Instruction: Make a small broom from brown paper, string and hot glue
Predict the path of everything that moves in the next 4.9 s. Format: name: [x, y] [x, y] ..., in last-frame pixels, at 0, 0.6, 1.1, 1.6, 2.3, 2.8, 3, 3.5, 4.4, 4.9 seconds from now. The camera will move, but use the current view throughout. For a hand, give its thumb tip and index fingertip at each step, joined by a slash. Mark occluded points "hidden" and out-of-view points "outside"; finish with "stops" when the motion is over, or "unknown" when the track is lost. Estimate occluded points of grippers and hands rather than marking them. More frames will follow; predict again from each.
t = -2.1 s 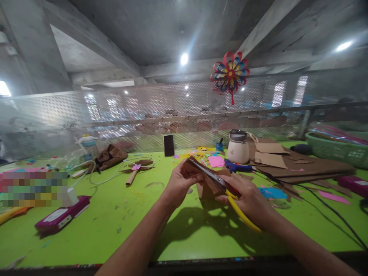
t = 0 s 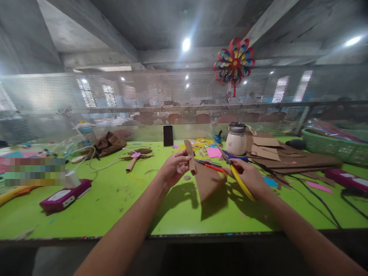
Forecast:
scissors with yellow and red handles: [235, 170] [237, 175] [239, 182] [239, 182] [239, 182] [239, 182] [239, 182] [239, 182] [243, 174] [230, 174]
pleated brown paper bundle: [190, 156] [195, 159] [200, 164] [198, 173] [204, 163] [199, 172] [198, 168] [194, 167] [189, 163] [193, 165]
flat brown paper strip: [208, 182] [219, 199] [219, 199] [219, 199] [219, 199] [219, 199] [219, 199] [219, 189] [217, 194] [215, 195]
left hand: [192, 160]/[193, 153] [194, 163]/[196, 159] [194, 171]/[203, 167] [197, 171]/[208, 173] [208, 165]/[208, 173] [206, 164]/[210, 170] [203, 161]/[208, 165] [197, 157]/[201, 161] [193, 153]/[195, 155] [200, 158]/[203, 161]
right hand: [226, 169]/[228, 163] [238, 175]/[237, 169] [217, 163]/[213, 162] [199, 163]/[202, 165] [207, 162]/[208, 163] [204, 161]/[207, 163] [207, 156]/[206, 159] unknown

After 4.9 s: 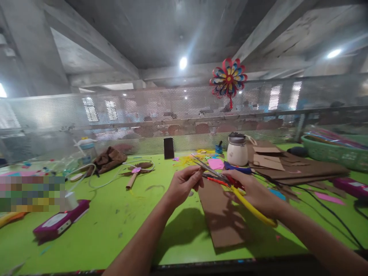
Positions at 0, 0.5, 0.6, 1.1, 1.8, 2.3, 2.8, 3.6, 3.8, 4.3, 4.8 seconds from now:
scissors with yellow and red handles: [235, 190] [239, 190] [239, 190] [239, 190] [239, 184] [260, 167] [248, 189] [263, 189] stops
pleated brown paper bundle: [197, 180] [200, 180] [200, 180] [202, 181] [203, 181] [190, 181] [185, 179] [197, 189] [200, 189] [206, 184] [206, 177]
flat brown paper strip: [221, 213] [223, 216] [223, 216] [220, 188] [231, 168] [230, 175] [227, 216] stops
left hand: [203, 173]/[206, 176] [205, 177]/[208, 189] [205, 177]/[207, 188] [205, 177]/[207, 189] [207, 177]/[211, 180] [197, 169]/[198, 164] [190, 170]/[189, 161] [209, 186]/[209, 172] [207, 181]/[214, 186] [209, 191]/[209, 194] [211, 184]/[209, 186]
right hand: [228, 193]/[219, 176] [226, 199]/[220, 176] [226, 199]/[221, 177] [226, 199]/[221, 177] [227, 189]/[226, 181] [255, 166]/[255, 164] [249, 186]/[249, 180] [206, 178]/[207, 179] [210, 177]/[209, 177] [212, 171]/[212, 170] [207, 170]/[208, 177]

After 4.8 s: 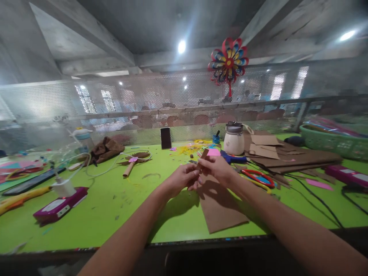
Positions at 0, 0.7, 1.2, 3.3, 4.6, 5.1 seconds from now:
pleated brown paper bundle: [199, 166] [198, 169] [200, 161] [179, 168] [180, 168] [175, 164]
thin yellow string: hidden hidden hidden [197, 139] [187, 178] [186, 179]
left hand: [203, 172]/[202, 175] [202, 174]/[201, 174] [193, 171]/[197, 169] [185, 161]/[188, 167] [185, 163]/[189, 162] [179, 160]/[183, 159]
right hand: [199, 159]/[201, 166] [206, 152]/[208, 155] [207, 147]/[205, 157] [195, 126]/[196, 126] [193, 190]/[197, 193] [192, 191]/[193, 194]

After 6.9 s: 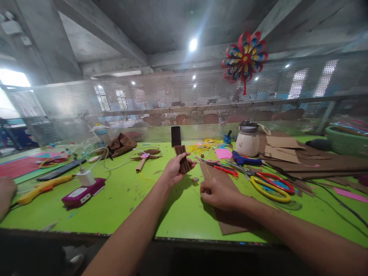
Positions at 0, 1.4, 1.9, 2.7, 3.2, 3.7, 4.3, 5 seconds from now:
pleated brown paper bundle: [182, 159] [183, 159] [183, 158] [193, 161] [203, 167] [205, 168] [204, 163] [183, 156]
thin yellow string: [205, 168] [205, 167] [205, 168] [216, 187] [221, 187] [225, 159] [223, 160] [194, 180]
left hand: [186, 155]/[189, 154] [186, 155]/[190, 154] [186, 154]/[190, 153] [198, 158]/[202, 160] [209, 167]/[212, 172] [210, 169]/[211, 175] [208, 165]/[207, 172] [185, 148]/[188, 152]
right hand: [206, 195]/[204, 201] [208, 197]/[207, 200] [209, 195]/[209, 198] [210, 162]/[208, 164] [220, 162]/[220, 166] [237, 144]/[244, 146] [244, 145]/[247, 145] [200, 189]/[190, 182]

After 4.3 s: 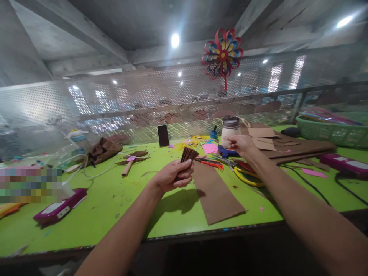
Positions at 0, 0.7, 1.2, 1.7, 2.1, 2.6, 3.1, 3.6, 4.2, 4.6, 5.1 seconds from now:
pleated brown paper bundle: [186, 161] [168, 157] [174, 158] [187, 176] [185, 177] [195, 153] [191, 154] [188, 159] [186, 158] [194, 162] [197, 166]
thin yellow string: [207, 156] [180, 179] [177, 194] [195, 190] [192, 190] [191, 166] [189, 175] [192, 188] [193, 185] [202, 181] [201, 184]
left hand: [191, 162]/[190, 169] [169, 148]/[172, 152] [179, 152]/[182, 158] [199, 176]/[194, 180] [195, 174]/[191, 183] [162, 143]/[165, 147] [180, 149]/[185, 153] [195, 157]/[197, 162] [192, 158]/[193, 165] [199, 164]/[198, 171] [201, 168]/[199, 176]
right hand: [226, 139]/[228, 140] [185, 187]/[176, 181] [193, 175]/[196, 183] [200, 174]/[188, 172] [197, 174]/[189, 175] [196, 158]/[199, 164] [190, 159]/[193, 166] [189, 166]/[188, 173] [192, 163]/[194, 169] [198, 157]/[195, 146] [198, 156]/[194, 151]

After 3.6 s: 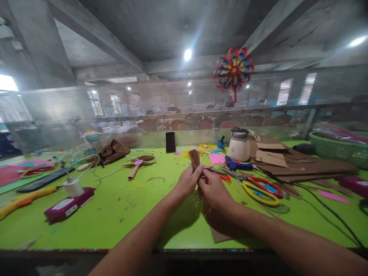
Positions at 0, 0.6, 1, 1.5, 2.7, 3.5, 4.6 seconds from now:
pleated brown paper bundle: [197, 167] [195, 166] [204, 171] [206, 176] [201, 172] [203, 174] [172, 160]
thin yellow string: [200, 199] [202, 195] [210, 192] [209, 195] [204, 193] [207, 199] [181, 186]
left hand: [204, 166]/[205, 171] [201, 167]/[201, 174] [209, 174]/[207, 181] [210, 178]/[208, 186] [205, 170]/[203, 183] [207, 175]/[209, 182] [174, 161]/[176, 159]
right hand: [198, 175]/[196, 182] [202, 172]/[202, 179] [208, 166]/[204, 155] [208, 165]/[204, 160] [207, 165]/[206, 158] [208, 162]/[208, 165] [195, 200]/[195, 201]

